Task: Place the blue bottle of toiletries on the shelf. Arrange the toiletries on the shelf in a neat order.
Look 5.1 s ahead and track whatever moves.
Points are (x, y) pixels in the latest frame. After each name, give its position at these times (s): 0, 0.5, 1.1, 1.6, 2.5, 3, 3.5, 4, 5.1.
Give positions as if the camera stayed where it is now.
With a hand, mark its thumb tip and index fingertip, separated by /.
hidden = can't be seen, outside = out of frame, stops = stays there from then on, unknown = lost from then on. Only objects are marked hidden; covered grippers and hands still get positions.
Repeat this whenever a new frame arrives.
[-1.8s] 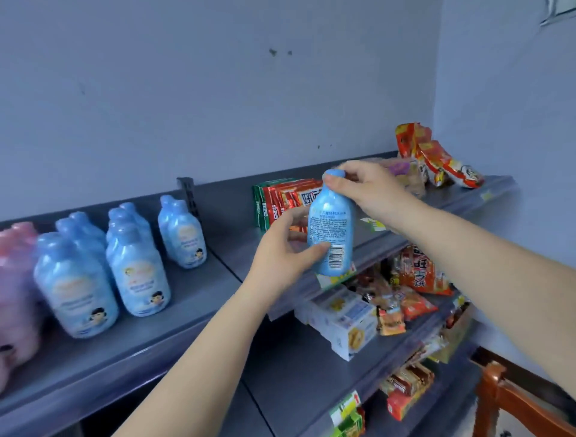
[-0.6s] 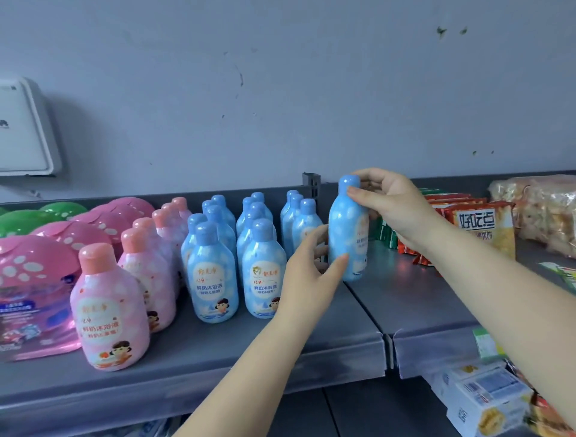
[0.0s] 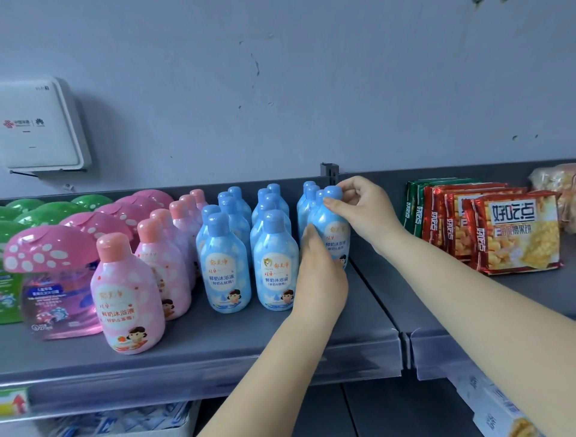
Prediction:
blue body wash bottle: (332, 231) (326, 239) (329, 219) hidden hidden hidden hidden hidden hidden
left hand: (335, 254)/(312, 218) (334, 266)/(307, 232) (204, 264)/(212, 253) outside outside outside outside outside outside
right hand: (324, 198)/(331, 191) (316, 210)/(324, 199) (249, 227)/(259, 226) outside outside outside outside outside outside

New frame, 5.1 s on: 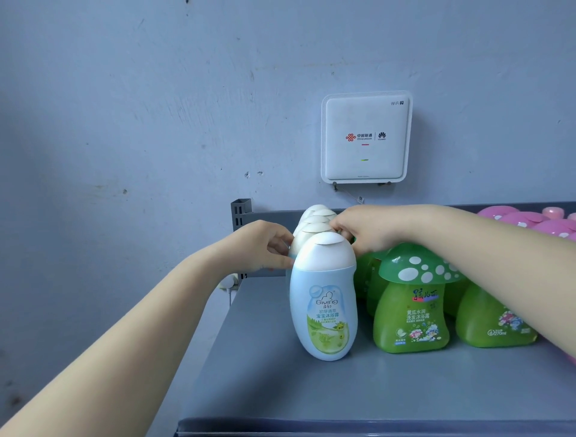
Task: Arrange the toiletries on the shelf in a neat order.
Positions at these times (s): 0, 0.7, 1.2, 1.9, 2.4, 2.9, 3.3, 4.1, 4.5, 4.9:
left hand: (299, 265)/(297, 250) (288, 211)/(289, 211) (296, 239)/(308, 233) (297, 243)/(302, 234) (296, 245)/(301, 235) (284, 216)/(289, 211) (297, 229)/(301, 222) (296, 230)/(298, 220) (293, 221)/(291, 212) (322, 183)/(321, 182)
right hand: (342, 257)/(341, 249) (345, 216)/(341, 204) (335, 242)/(339, 232) (328, 233)/(327, 230) (330, 233)/(327, 231) (335, 217)/(332, 206) (326, 227)/(324, 214) (326, 230)/(324, 228) (330, 217)/(326, 208) (385, 186)/(383, 178)

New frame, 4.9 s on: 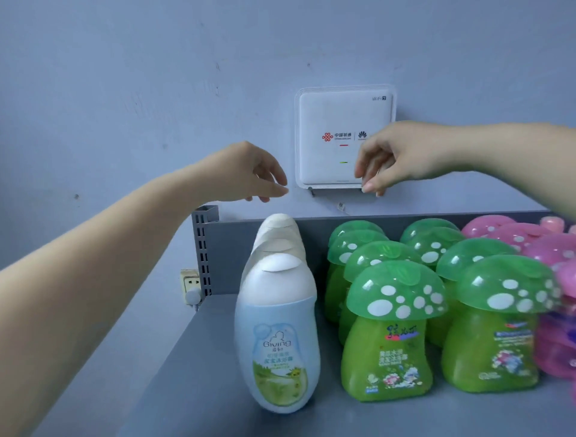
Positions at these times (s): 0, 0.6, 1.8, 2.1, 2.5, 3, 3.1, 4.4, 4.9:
left hand: (287, 189)/(286, 189) (383, 295)/(381, 270) (365, 269)/(367, 251) (368, 253)/(366, 241) (350, 260)/(353, 248) (344, 265)/(344, 250) (344, 266)/(345, 250) (333, 247)/(334, 240) unknown
right hand: (362, 194)/(359, 185) (432, 307)/(410, 270) (418, 280)/(405, 259) (407, 265)/(393, 244) (399, 269)/(389, 246) (388, 266)/(380, 245) (389, 265)/(380, 245) (384, 250)/(377, 236) (381, 248)/(375, 234)

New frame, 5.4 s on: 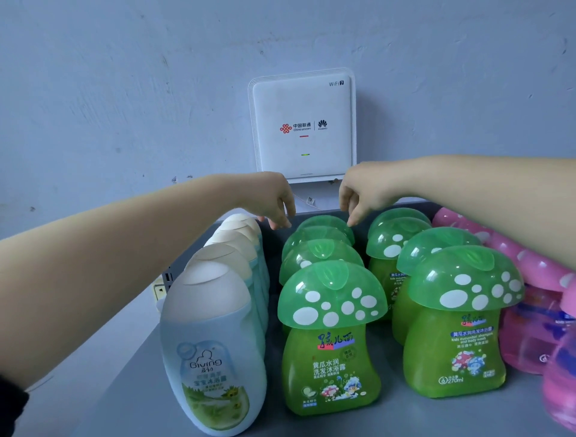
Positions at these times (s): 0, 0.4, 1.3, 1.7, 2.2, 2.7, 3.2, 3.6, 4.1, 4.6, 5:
green mushroom-shaped bottle: (459, 322) (459, 322) (459, 322) (459, 322) (452, 320) (443, 322) stops
green mushroom-shaped bottle: (430, 245) (430, 245) (430, 245) (430, 245) (430, 245) (430, 245) (437, 236) (421, 237) (419, 238) (425, 240) (425, 240)
green mushroom-shaped bottle: (392, 238) (392, 238) (392, 238) (392, 238) (392, 238) (392, 238) (392, 238) (392, 238) (392, 238) (392, 238) (397, 224)
left hand: (283, 230)/(288, 227) (294, 229)/(296, 228) (292, 206)/(291, 209) (413, 216)/(402, 209) (437, 281)/(420, 254) (430, 254)/(417, 245) (399, 248)/(400, 245) (390, 253)/(384, 246) (387, 255)/(381, 245) (379, 220)/(373, 211) (376, 232)/(374, 225)
right hand: (344, 228)/(341, 214) (338, 237)/(341, 223) (364, 205)/(360, 191) (491, 238)/(476, 225) (483, 284)/(454, 247) (474, 259)/(454, 242) (464, 258)/(442, 228) (448, 252)/(430, 232) (441, 251)/(424, 233) (446, 223)/(431, 207) (430, 237)/(423, 226)

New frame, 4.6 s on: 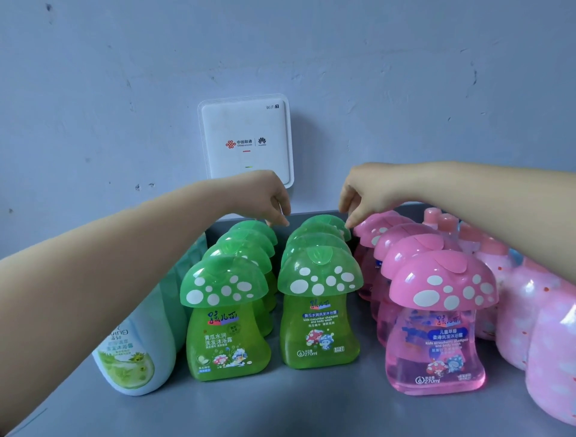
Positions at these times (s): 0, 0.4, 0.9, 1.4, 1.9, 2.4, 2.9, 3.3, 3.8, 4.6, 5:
green mushroom-shaped bottle: (326, 221) (326, 221) (326, 221) (326, 221) (326, 221) (318, 221) (311, 221) stops
left hand: (288, 224)/(288, 217) (293, 235)/(297, 229) (286, 240)/(293, 231) (289, 241)/(295, 230) (296, 214)/(297, 212) (295, 228)/(298, 227) (291, 229)/(292, 225) (287, 203)/(284, 207) (408, 233)/(399, 227) (415, 288)/(417, 263) (401, 231)/(406, 219)
right hand: (341, 228)/(337, 214) (337, 240)/(337, 230) (335, 236)/(339, 232) (335, 237)/(339, 233) (343, 217)/(342, 205) (333, 236)/(336, 223) (328, 232)/(329, 222) (340, 210)/(336, 199) (476, 237)/(469, 227) (463, 285)/(447, 257) (475, 233)/(463, 221)

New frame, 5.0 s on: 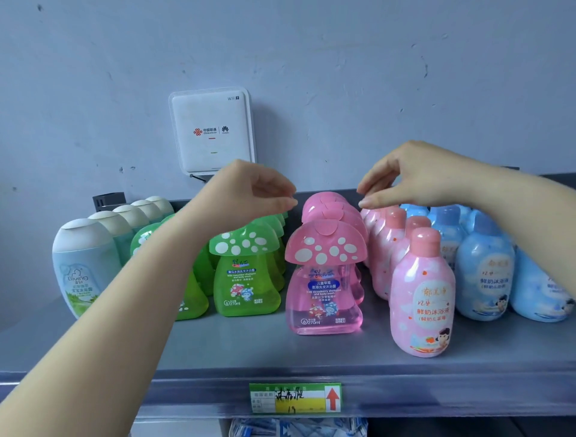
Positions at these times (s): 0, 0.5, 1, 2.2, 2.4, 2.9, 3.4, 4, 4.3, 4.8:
left hand: (294, 203)/(297, 193) (303, 226)/(310, 217) (296, 232)/(303, 220) (308, 211)/(318, 208) (302, 215)/(310, 209) (299, 217)/(305, 210) (308, 201)/(310, 199) (301, 206)/(303, 205) (300, 206)/(303, 205) (303, 190)/(306, 188)
right hand: (356, 207)/(354, 197) (352, 232)/(347, 217) (348, 229)/(341, 222) (348, 224)/(350, 215) (343, 221)/(342, 213) (341, 219)/(339, 214) (349, 207)/(349, 198) (337, 209)/(331, 202) (336, 209)/(330, 203) (342, 200)/(343, 189)

